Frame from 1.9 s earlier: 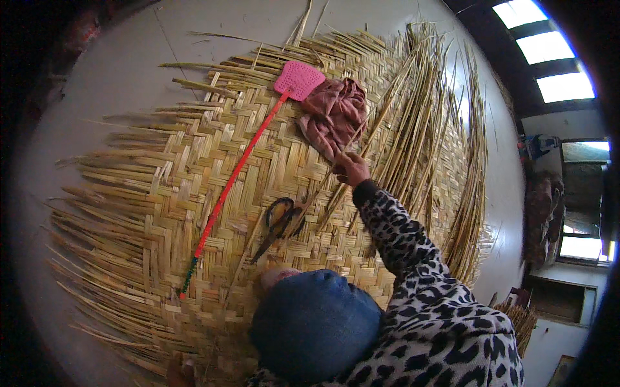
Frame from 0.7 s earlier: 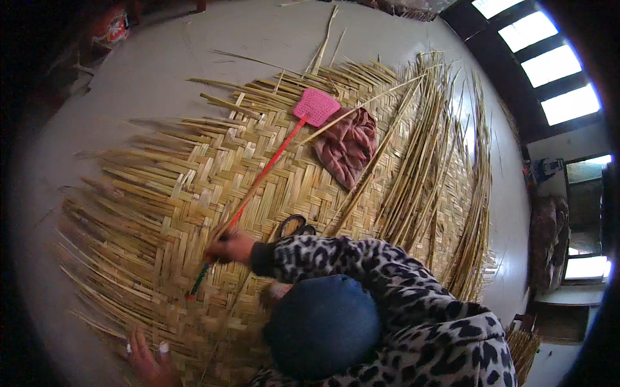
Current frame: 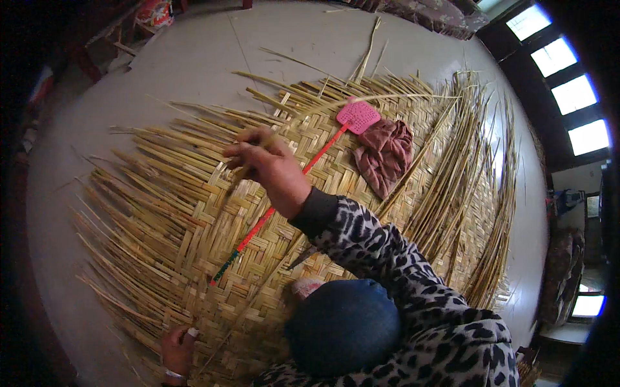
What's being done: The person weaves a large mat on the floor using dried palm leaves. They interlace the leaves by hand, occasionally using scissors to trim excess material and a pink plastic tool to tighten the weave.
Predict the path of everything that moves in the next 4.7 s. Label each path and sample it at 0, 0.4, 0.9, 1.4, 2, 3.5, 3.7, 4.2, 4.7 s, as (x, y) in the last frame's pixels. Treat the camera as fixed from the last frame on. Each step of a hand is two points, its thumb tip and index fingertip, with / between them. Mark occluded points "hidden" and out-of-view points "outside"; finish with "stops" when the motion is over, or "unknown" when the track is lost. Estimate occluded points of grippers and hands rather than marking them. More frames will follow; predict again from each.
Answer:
long dried palm leaf strip: (266, 141) (274, 175) (259, 167) (231, 171) (215, 238) (228, 229) (230, 229) (225, 218) (229, 216)
left hand: (189, 332)/(189, 329) (199, 340)/(198, 335) (194, 349)/(192, 341) (190, 341)/(186, 332) (202, 326)/(202, 325) (217, 323)/(210, 324) (213, 322)/(208, 326) (219, 330)/(210, 336) (219, 335)/(213, 341)
right hand: (246, 154)/(240, 155) (241, 201)/(239, 205) (236, 173)/(233, 176) (235, 164)/(232, 169) (209, 277)/(211, 283) (215, 285)/(222, 294) (213, 285)/(218, 285) (214, 250)/(214, 254) (229, 222)/(234, 227)

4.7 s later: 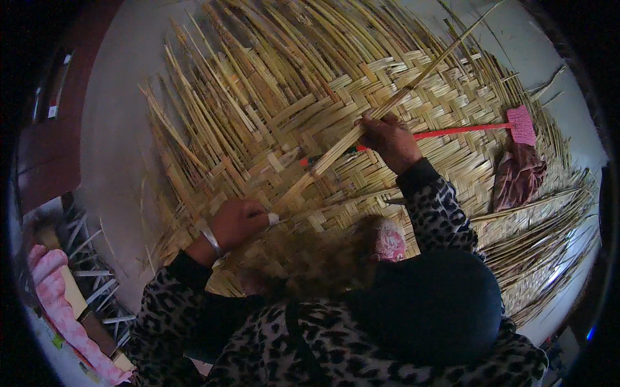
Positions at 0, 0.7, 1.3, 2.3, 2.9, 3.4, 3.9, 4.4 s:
long dried palm leaf strip: (381, 110) (401, 99) (376, 129) (258, 95) (294, 80) (312, 74) (282, 84) (243, 86)
left hand: (275, 222)/(259, 223) (284, 208)/(273, 218) (270, 214)/(261, 215) (146, 193)/(141, 193) (220, 148)/(222, 146) (179, 149)/(173, 138) (237, 129)/(230, 129) (237, 111)/(233, 122)
right hand: (371, 115)/(372, 124) (336, 144)/(330, 144) (394, 116)/(383, 114) (304, 94)/(301, 97) (305, 117)/(275, 95) (334, 86)/(329, 79) (280, 93)/(283, 96) (243, 98)/(243, 101)

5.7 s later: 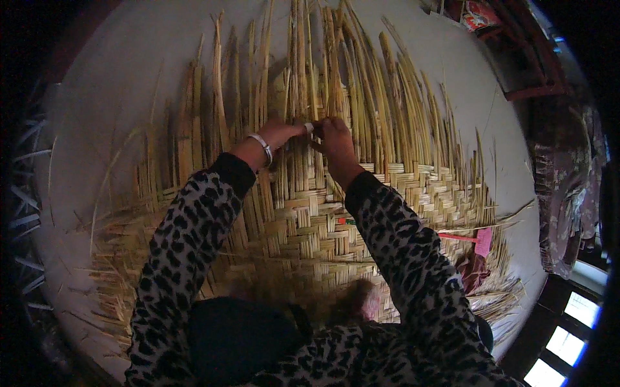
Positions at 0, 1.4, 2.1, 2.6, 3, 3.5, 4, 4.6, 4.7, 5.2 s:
long dried palm leaf strip: (314, 111) (318, 156) (277, 164) (252, 168) (262, 152) (265, 148) (255, 161) (225, 174) (216, 178) (215, 157)
left hand: (308, 127)/(292, 129) (211, 171)/(217, 168) (210, 169)/(216, 165) (222, 180)/(215, 168) (243, 137)/(242, 146) (248, 140)/(241, 145) (218, 143)/(220, 134) (193, 182)/(194, 172) (190, 186)/(192, 177) (191, 143)/(187, 138)
right hand: (323, 122)/(316, 122) (325, 156)/(332, 151) (308, 160)/(305, 150) (257, 170)/(262, 162) (259, 159)/(268, 156) (262, 161)/(272, 159) (258, 169)/(260, 160) (233, 175)/(227, 168) (222, 179)/(220, 171) (218, 170)/(223, 162)

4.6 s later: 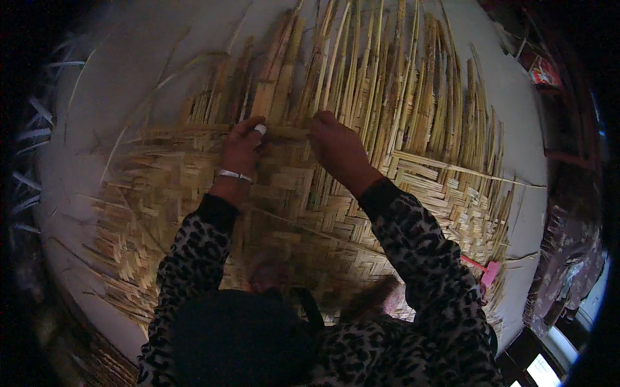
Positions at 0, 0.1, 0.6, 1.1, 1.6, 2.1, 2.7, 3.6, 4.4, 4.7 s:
long dried palm leaf strip: (302, 134) (291, 134) (300, 111) (303, 112) (311, 114) (298, 123) (289, 135) (252, 117) (265, 112) (252, 122)
left hand: (260, 130)/(262, 120) (256, 134)/(261, 124) (270, 88)/(263, 83) (262, 91)/(257, 80) (270, 82)/(273, 100) (269, 107)/(275, 84) (228, 124)/(230, 118) (228, 100)/(230, 95) (235, 90)/(234, 93) (224, 91)/(226, 81)
right hand: (314, 137)/(310, 127) (299, 137)/(298, 128) (298, 126)/(303, 121) (300, 128)/(307, 124) (304, 128)/(314, 123) (293, 129)/(297, 117) (301, 136)/(296, 126) (242, 124)/(249, 119) (252, 116)/(260, 116) (241, 126)/(247, 118)

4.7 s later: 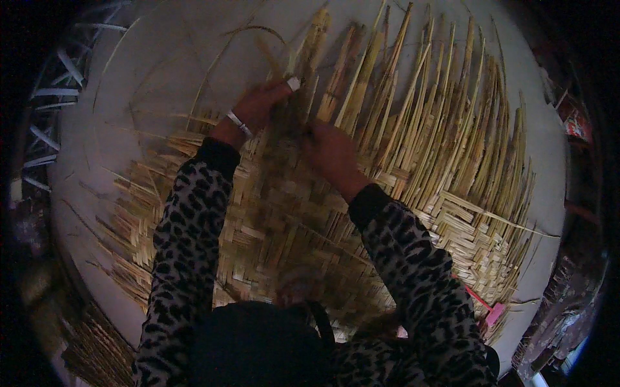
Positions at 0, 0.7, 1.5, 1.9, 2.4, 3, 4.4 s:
long dried palm leaf strip: (305, 131) (297, 141) (293, 145) (297, 143) (452, 193) stops
left hand: (291, 95)/(292, 84) (249, 117)/(247, 110) (260, 121)/(255, 109) (274, 124)/(260, 123) (275, 122)/(265, 116) (289, 150)/(293, 122) (413, 280)/(419, 270)
right hand: (303, 137)/(309, 129) (314, 156)/(307, 137) (298, 157)/(309, 134) (304, 160)/(313, 135) (315, 180)/(318, 151) (330, 233)/(323, 213) (433, 326)/(445, 315)

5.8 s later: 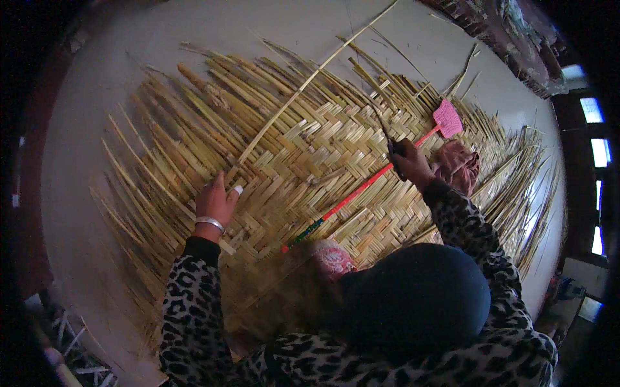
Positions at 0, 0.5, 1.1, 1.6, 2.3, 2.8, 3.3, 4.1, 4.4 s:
long dried palm leaf strip: (247, 153) (295, 107) (327, 100) (283, 133) (191, 144) (191, 168) (203, 122) (274, 130) (247, 123)
black-handled scissors: (391, 145) (365, 117) (366, 98) (360, 141) (350, 187) stops
left hand: (232, 189)/(219, 172) (290, 118)/(284, 127) (319, 101)/(316, 112) (282, 143)/(267, 146) (208, 185)/(201, 188) (202, 185)/(202, 193) (213, 181)/(209, 179) (226, 180)/(219, 178) (227, 176)/(223, 180)
right hand: (387, 153)/(396, 154) (365, 116)/(362, 133) (366, 101)/(364, 119) (360, 152)/(373, 150) (227, 143)/(228, 137) (196, 134)/(195, 129) (191, 145)/(194, 148) (254, 151)/(250, 146) (237, 150)/(230, 140)

